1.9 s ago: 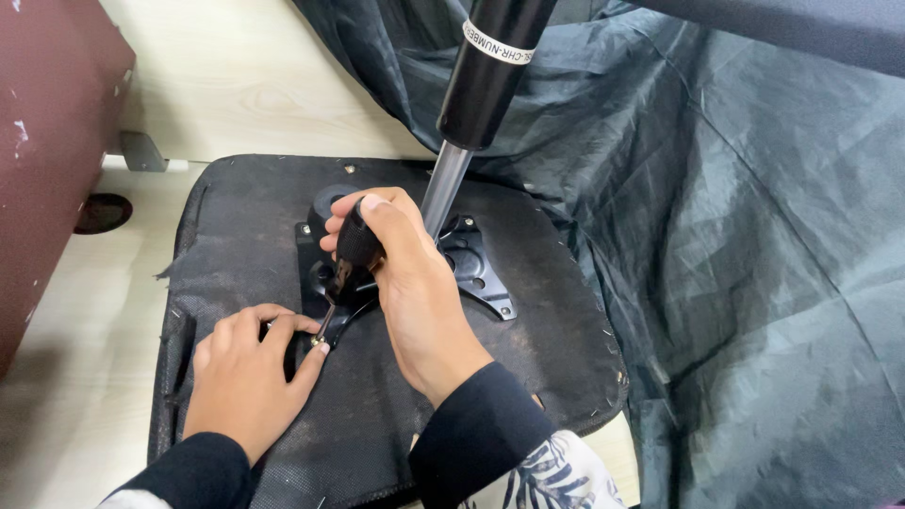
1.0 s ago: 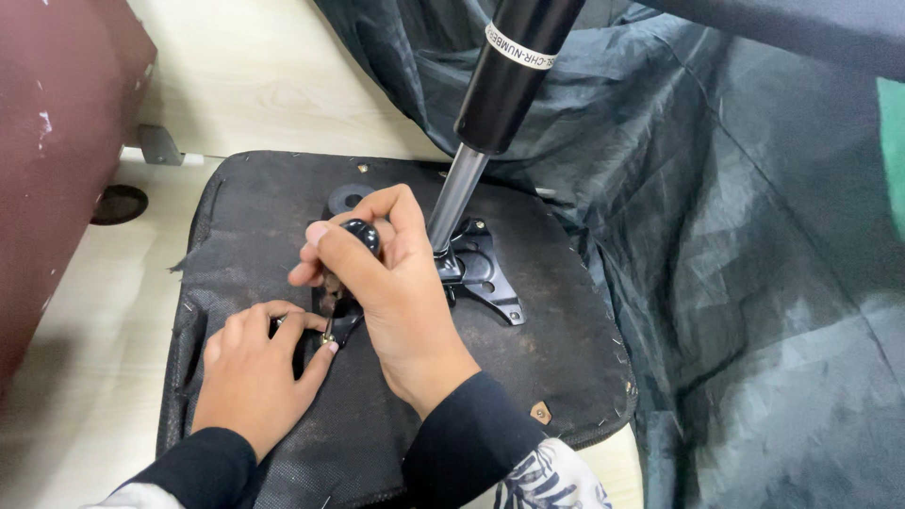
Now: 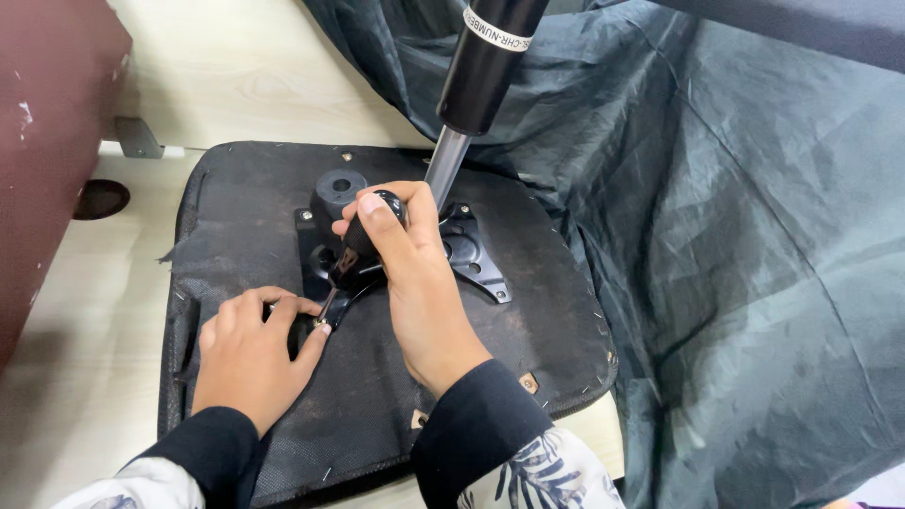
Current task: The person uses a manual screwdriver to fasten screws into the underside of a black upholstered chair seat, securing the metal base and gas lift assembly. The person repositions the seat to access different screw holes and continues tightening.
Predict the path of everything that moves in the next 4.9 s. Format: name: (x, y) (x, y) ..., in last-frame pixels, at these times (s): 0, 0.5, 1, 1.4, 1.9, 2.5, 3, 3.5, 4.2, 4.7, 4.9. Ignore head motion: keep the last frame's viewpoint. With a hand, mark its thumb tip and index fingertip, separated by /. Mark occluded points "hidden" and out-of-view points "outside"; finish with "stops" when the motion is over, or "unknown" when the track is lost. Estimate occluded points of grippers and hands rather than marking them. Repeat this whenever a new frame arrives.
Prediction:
black-handled screwdriver: (355, 254) (366, 265) (352, 263) (348, 248) (374, 249) (375, 253) (386, 246) (385, 258) (403, 260) stops
right hand: (375, 204)/(364, 207) (358, 221)/(396, 226) (330, 255)/(329, 229) (330, 204)/(313, 160) (338, 197)/(370, 209) (343, 202)/(355, 210) (389, 182)/(362, 176) (365, 208)/(368, 213) (410, 197)/(388, 197) (428, 211)/(399, 201) (426, 213)/(398, 197)

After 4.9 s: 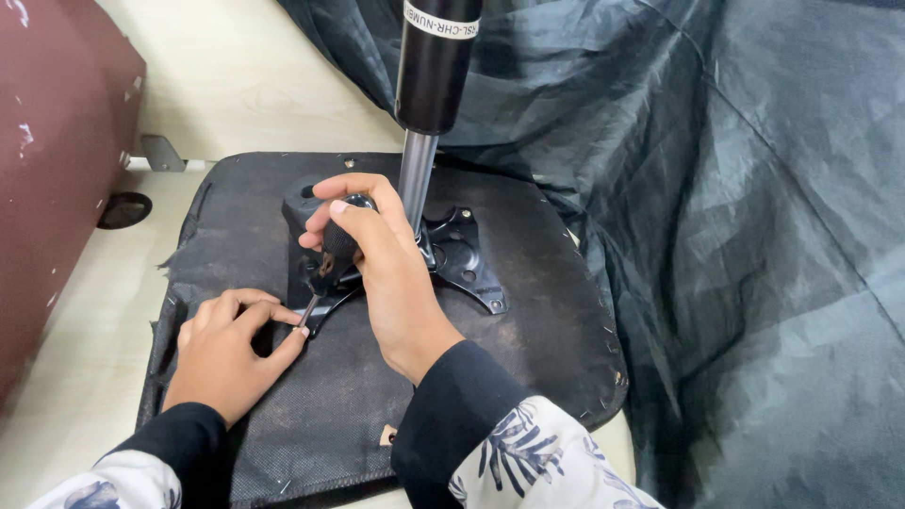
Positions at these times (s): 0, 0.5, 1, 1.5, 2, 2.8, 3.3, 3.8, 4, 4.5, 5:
black-handled screwdriver: (332, 260) (320, 248) (306, 249) (301, 255) (324, 255) (285, 247) (298, 251) (296, 250) (315, 244) (309, 247) (298, 242)
right hand: (343, 209)/(322, 194) (330, 194)/(299, 181) (284, 201)/(283, 189) (244, 212)/(286, 215) (276, 192)/(291, 194) (233, 189)/(246, 186) (254, 194)/(304, 196) (235, 190)/(259, 214) (275, 163)/(292, 194) (264, 167)/(274, 193) (291, 171)/(261, 172)

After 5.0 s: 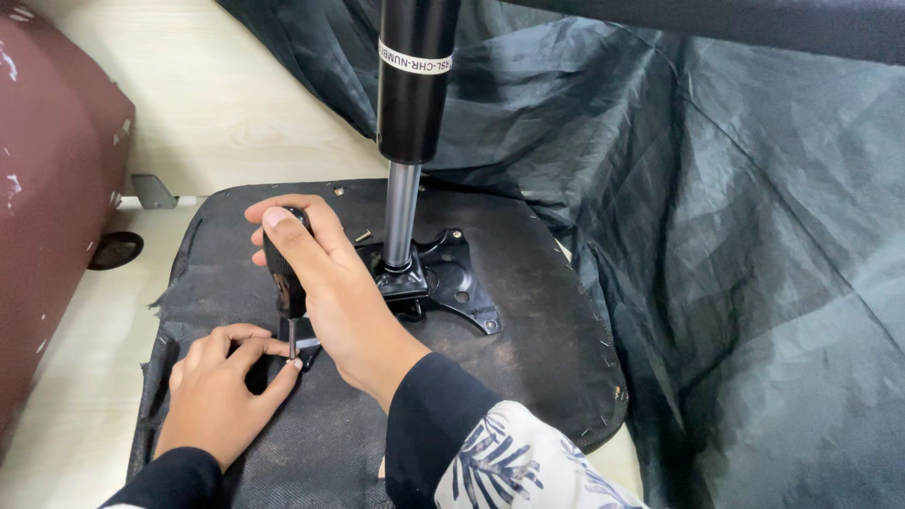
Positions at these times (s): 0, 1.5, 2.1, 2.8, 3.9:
black-handled screwdriver: (288, 281) (313, 293) (282, 289) (256, 294) (284, 291)
right hand: (279, 215)/(250, 216) (271, 225)/(287, 244) (242, 245)/(248, 249) (207, 258)/(246, 259) (255, 218)/(249, 239)

